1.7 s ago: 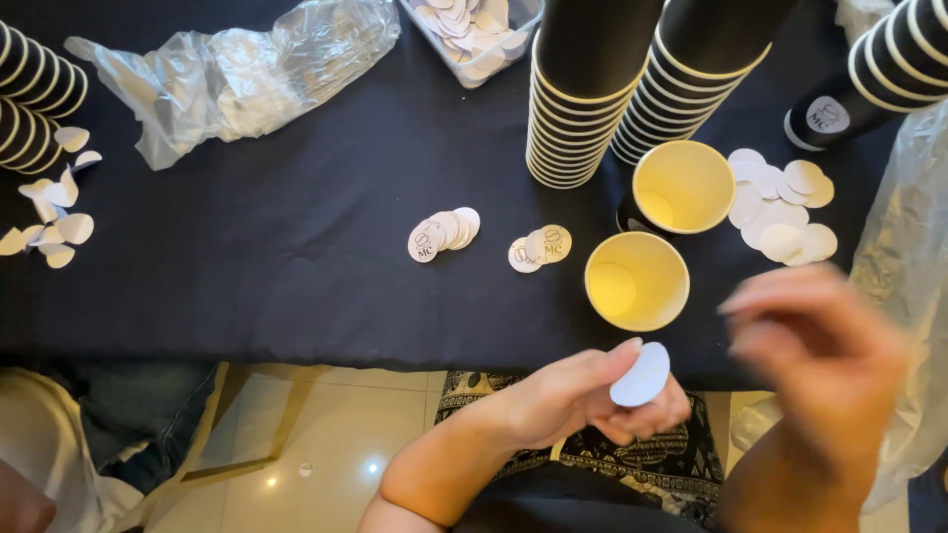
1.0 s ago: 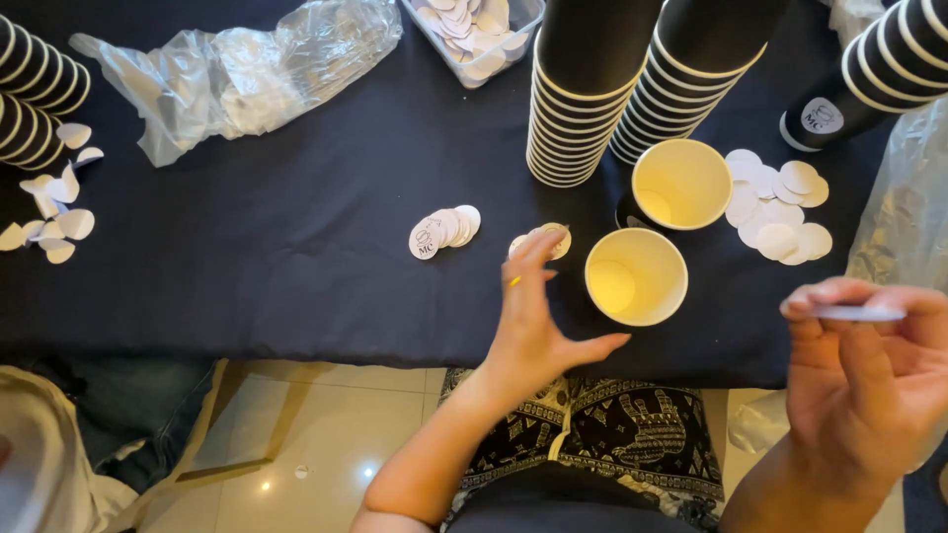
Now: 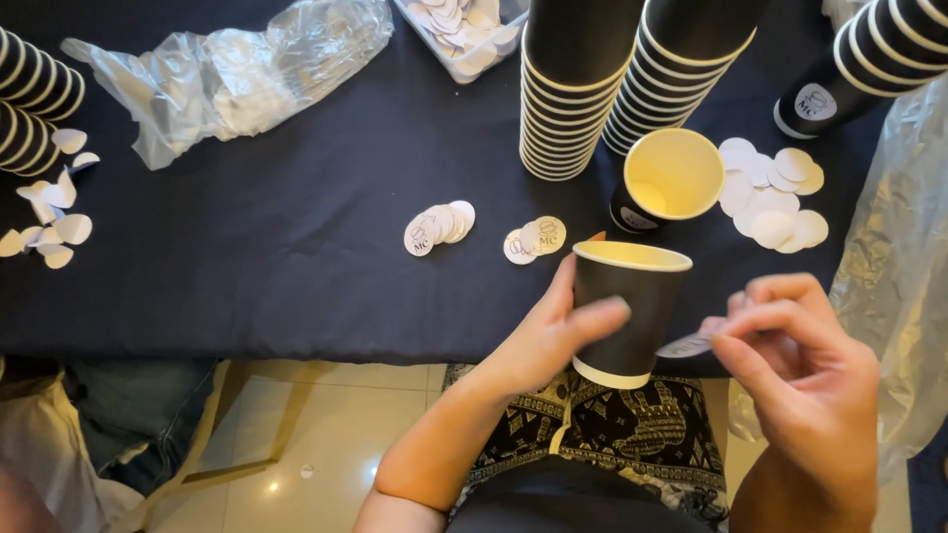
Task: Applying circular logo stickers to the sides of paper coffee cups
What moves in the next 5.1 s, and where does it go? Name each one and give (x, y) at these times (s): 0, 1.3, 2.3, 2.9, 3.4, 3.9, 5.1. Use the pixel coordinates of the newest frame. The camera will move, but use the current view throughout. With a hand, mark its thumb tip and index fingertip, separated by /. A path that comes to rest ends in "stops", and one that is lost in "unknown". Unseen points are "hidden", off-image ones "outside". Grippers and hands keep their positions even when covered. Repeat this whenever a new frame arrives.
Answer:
black paper cup: (624, 314) (654, 307) hidden (683, 172) stops
black paper cup: (582, 38) (582, 38) outside outside (796, 301) (656, 278) (651, 293)
round MC logo sticker: (687, 345) (644, 357) hidden hidden hidden hidden hidden
round MC logo sticker: (544, 235) (544, 235) (544, 235) (544, 235) (540, 232) (532, 223) (642, 373)
left hand: (616, 303)/(613, 237) (593, 322)/(596, 233) (614, 79)/outside (607, 107)/(535, 11) (546, 237)/(540, 207) (535, 226)/(534, 201) (659, 398)/(658, 365)
right hand: (716, 343)/(724, 336) (657, 350)/(765, 206) (567, 49)/outside (774, 5)/outside (809, 300)/(726, 279) (596, 324)/(665, 258) (685, 383)/(675, 378)

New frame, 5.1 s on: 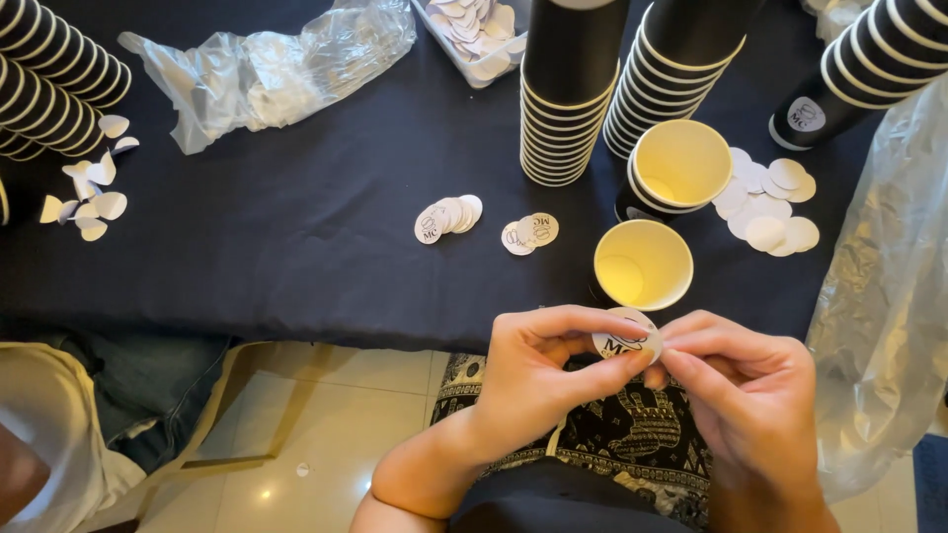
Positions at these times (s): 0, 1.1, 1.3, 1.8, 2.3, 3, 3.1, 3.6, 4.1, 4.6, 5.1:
black paper cup: (641, 266) (641, 266) (641, 266) (641, 266) (641, 266) (641, 266) (641, 266) (641, 266) (639, 267) (609, 288) (672, 283)
round MC logo sticker: (627, 338) (623, 344) (624, 345) (625, 342) (636, 325) (592, 295) (603, 302) (670, 337) (871, 292) (775, 312) (752, 304)
round white sticker backing: hidden hidden hidden hidden hidden (829, 220) (794, 205) hidden hidden hidden hidden
left hand: (642, 363)/(642, 333) (634, 371)/(643, 339) (636, 373)/(645, 339) (636, 371)/(642, 338) (648, 352)/(640, 327) (565, 302)/(573, 296) (579, 310)/(582, 300) (642, 379)/(646, 356) (647, 328)/(602, 224) (606, 297)/(615, 251) (615, 319)/(607, 248)
right hand: (670, 359)/(661, 355) (670, 366)/(662, 365) (672, 367)/(661, 366) (669, 366)/(661, 364) (671, 345)/(671, 349) (844, 241)/(840, 247) (815, 212)/(824, 223) (698, 367)/(691, 337) (854, 306)/(873, 300) (761, 324)/(784, 318) (626, 359)/(737, 340)

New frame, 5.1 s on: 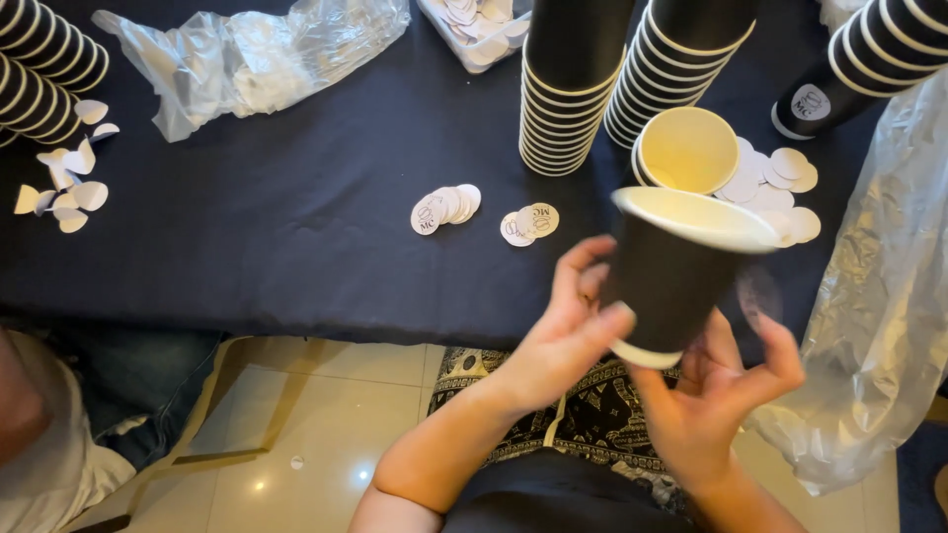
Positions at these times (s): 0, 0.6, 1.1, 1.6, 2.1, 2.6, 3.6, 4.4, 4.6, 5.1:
black paper cup: (675, 275) (635, 260) (646, 265) (649, 272) (622, 270) (777, 153) (692, 143) stops
round MC logo sticker: (758, 296) (782, 301) (670, 299) (665, 299) (628, 280) (724, 203) hidden hidden hidden hidden
round MC logo sticker: (538, 221) (538, 221) (538, 221) (538, 221) (538, 221) (538, 221) (588, 263) (609, 296) (610, 300) (615, 312)
left hand: (616, 312)/(607, 239) (613, 307)/(623, 255) (623, 298)/(634, 255) (622, 303)/(637, 264) (613, 299)/(617, 265) (576, 264)/(545, 199) (596, 268)/(594, 240) (624, 323)/(626, 296) (625, 329)/(630, 303) (627, 342)/(635, 314)
right hand: (627, 353)/(741, 333) (759, 348)/(792, 314) (706, 292)/(709, 277) (694, 285)/(702, 268) (633, 263)/(713, 207) (684, 182)/(903, 141) (618, 275)/(618, 255) (645, 322)/(641, 313) (647, 327)/(642, 322) (655, 336)/(649, 338)

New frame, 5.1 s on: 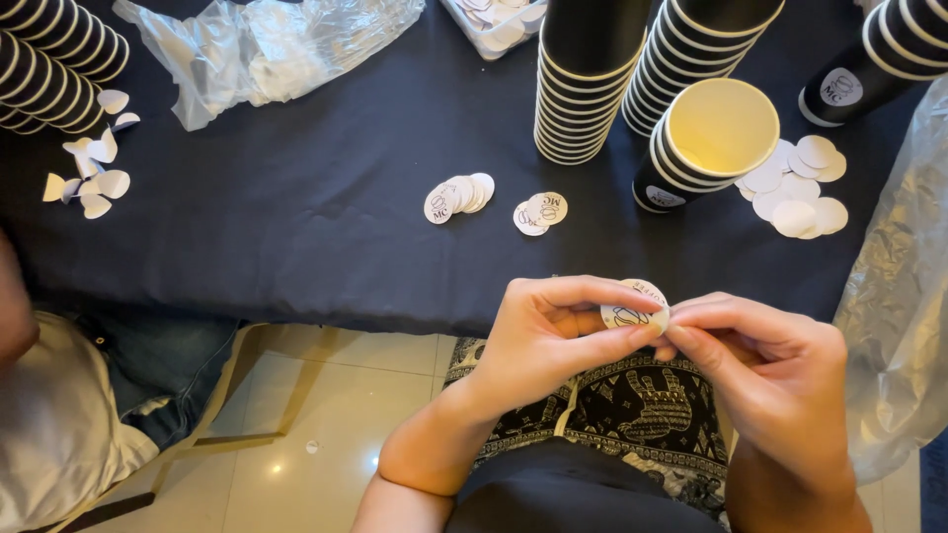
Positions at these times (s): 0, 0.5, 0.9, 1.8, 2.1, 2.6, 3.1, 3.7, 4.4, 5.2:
black paper cup: (595, 34) (595, 34) (595, 34) (595, 34) (595, 34) (595, 34) (595, 34) (595, 34) outside outside
round MC logo sticker: (634, 308) (635, 312) (636, 313) (639, 309) (630, 324) (600, 281) (607, 292) (626, 302) outside outside
left hand: (646, 338)/(654, 310) (647, 345)/(656, 317) (647, 346)/(656, 319) (637, 320)/(636, 308) (636, 341)/(636, 319) (574, 279)/(579, 281) (595, 319)/(588, 292) (609, 328)/(618, 304) (640, 51)/outside (637, 42)/outside
right hand: (674, 332)/(668, 334) (676, 337)/(670, 338) (677, 340)/(671, 338) (651, 329)/(646, 327) (638, 335)/(634, 340) (745, 286)/(736, 293) (697, 265)/(677, 280) (638, 297)/(649, 303) outside outside

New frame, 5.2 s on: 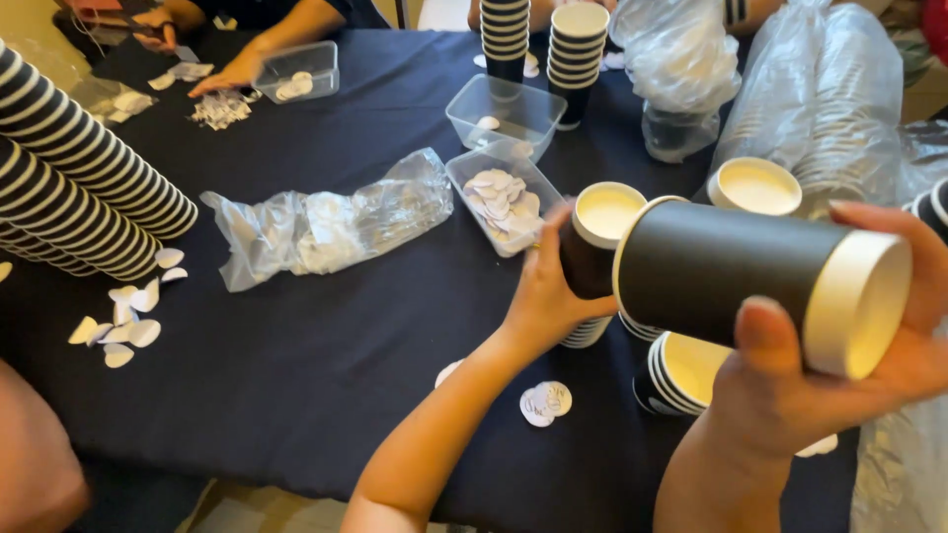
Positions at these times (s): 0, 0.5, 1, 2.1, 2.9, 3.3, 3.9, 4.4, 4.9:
black paper cup: (755, 281) (583, 298) (597, 320) (632, 335) (745, 345) (722, 366) (698, 385) stops
round MC logo sticker: (686, 201) (682, 215) (821, 265) (660, 355) hidden hidden hidden hidden hidden
round MC logo sticker: (552, 398) hidden hidden hidden hidden (552, 402) (625, 360) (651, 340) (644, 296)
left hand: (629, 301)/(575, 209) (602, 373)/(566, 274) (593, 350)/(576, 244) (625, 345)/(614, 256) (561, 410)/(563, 374) (563, 405)/(559, 392) (628, 359)/(627, 335) (644, 348)/(643, 317) (646, 323)/(648, 291)
right hand: (750, 296)/(914, 266) (641, 370)/(714, 241) (783, 373)/(857, 289) (659, 332)/(721, 351) (694, 375)/(763, 267) (705, 397)/(777, 261) (675, 401)/(670, 357) (693, 354)/(689, 340) (666, 336)/(666, 322)

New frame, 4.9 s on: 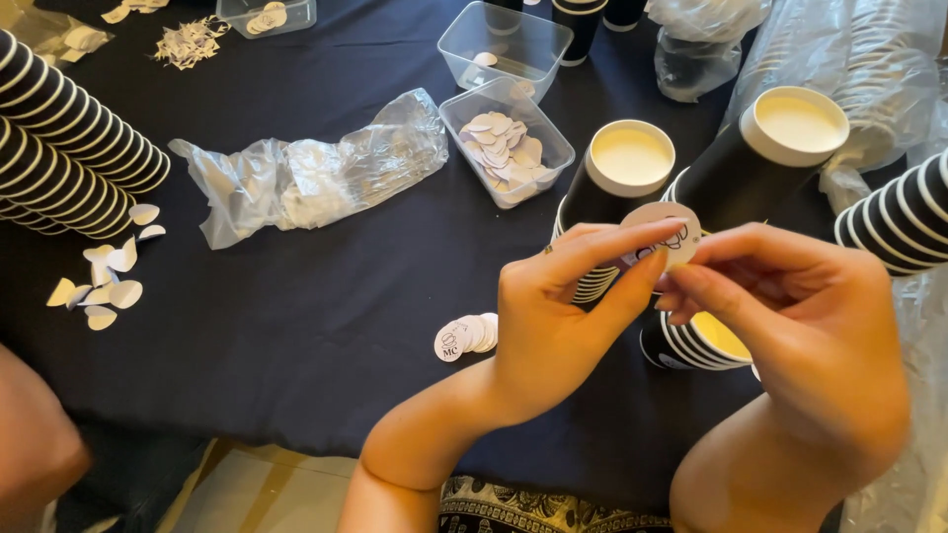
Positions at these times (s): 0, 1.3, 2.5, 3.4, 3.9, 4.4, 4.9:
round MC logo sticker: (661, 237) (654, 274) (653, 267) (652, 265) stops
left hand: (662, 266)/(668, 229) (675, 310)/(677, 268) (670, 305)/(675, 267) stops
right hand: (681, 281)/(681, 265) (714, 306)/(706, 292) (712, 299)/(709, 292) (708, 296)/(703, 285) (703, 293)/(703, 280) (706, 294)/(706, 288) (702, 289)/(699, 279)

